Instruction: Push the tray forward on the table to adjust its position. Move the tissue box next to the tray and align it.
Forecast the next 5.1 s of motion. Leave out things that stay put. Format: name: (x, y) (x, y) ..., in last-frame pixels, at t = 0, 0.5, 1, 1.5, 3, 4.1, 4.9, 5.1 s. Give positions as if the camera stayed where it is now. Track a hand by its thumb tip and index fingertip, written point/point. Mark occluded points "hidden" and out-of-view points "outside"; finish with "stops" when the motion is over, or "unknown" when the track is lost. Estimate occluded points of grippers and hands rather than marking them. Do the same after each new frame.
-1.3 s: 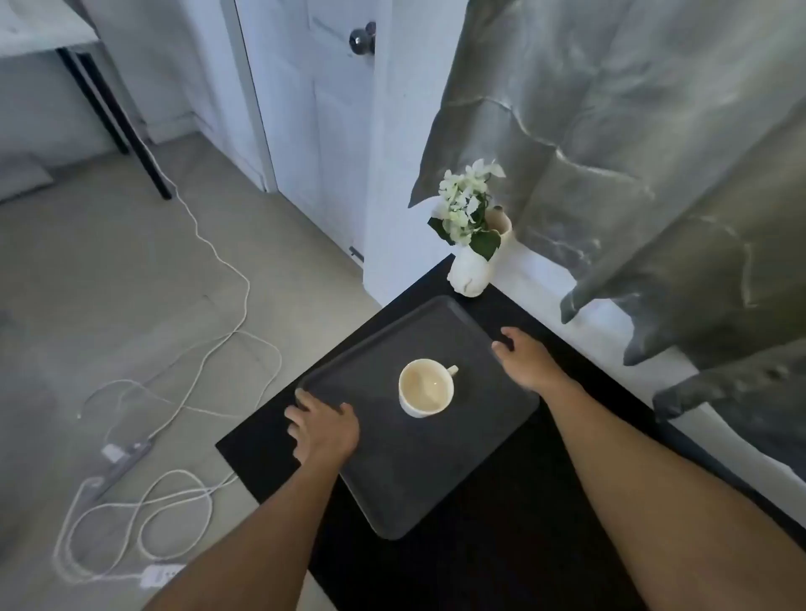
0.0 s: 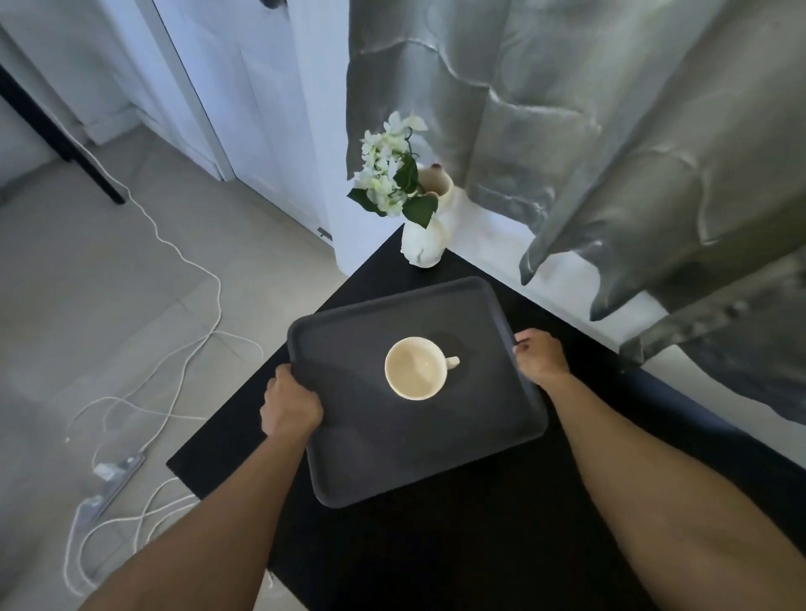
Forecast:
dark gray tray: (417, 391) (491, 380) (490, 368) stops
white cup: (416, 369) (502, 365) (500, 352) (496, 346) (490, 345) stops
left hand: (300, 393)/(289, 369) (395, 321)/(395, 304) (422, 295)/(425, 283) (423, 290)/(425, 279) outside/(795, 475) outside outside outside
right hand: (519, 350)/(517, 343) (610, 415)/(603, 408) (598, 423)/(598, 418) (591, 421)/(594, 415) outside outside outside outside

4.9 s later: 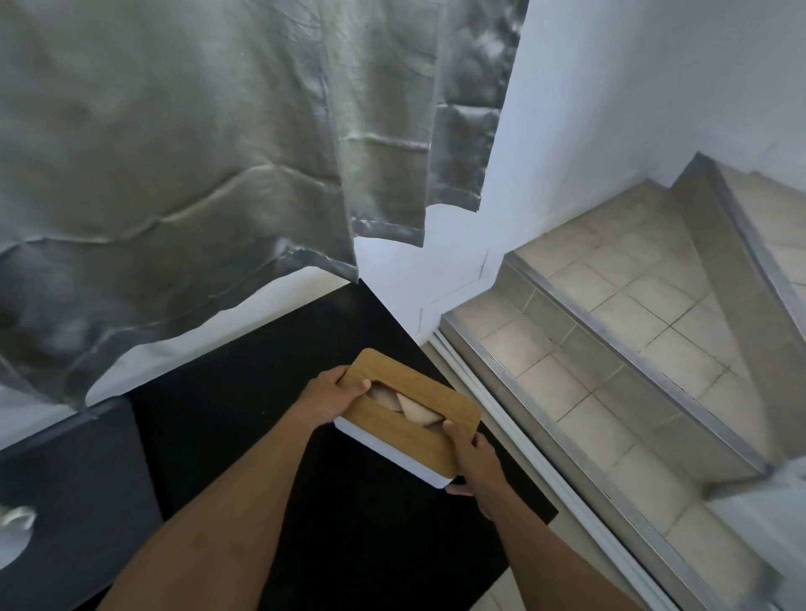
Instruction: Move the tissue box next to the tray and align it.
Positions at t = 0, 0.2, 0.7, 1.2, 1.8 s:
white tissue box with wooden lid: (405, 416) (386, 402) (311, 375) (290, 357) (281, 349)
left hand: (370, 381)/(356, 368) (339, 378)/(324, 367) (231, 377)/(215, 372) (204, 361)/(186, 354) (191, 344)/(183, 344)
right hand: (445, 423)/(460, 433) (422, 401)/(435, 410) (326, 344)/(340, 350) (297, 318)/(311, 322) (274, 305)/(288, 315)

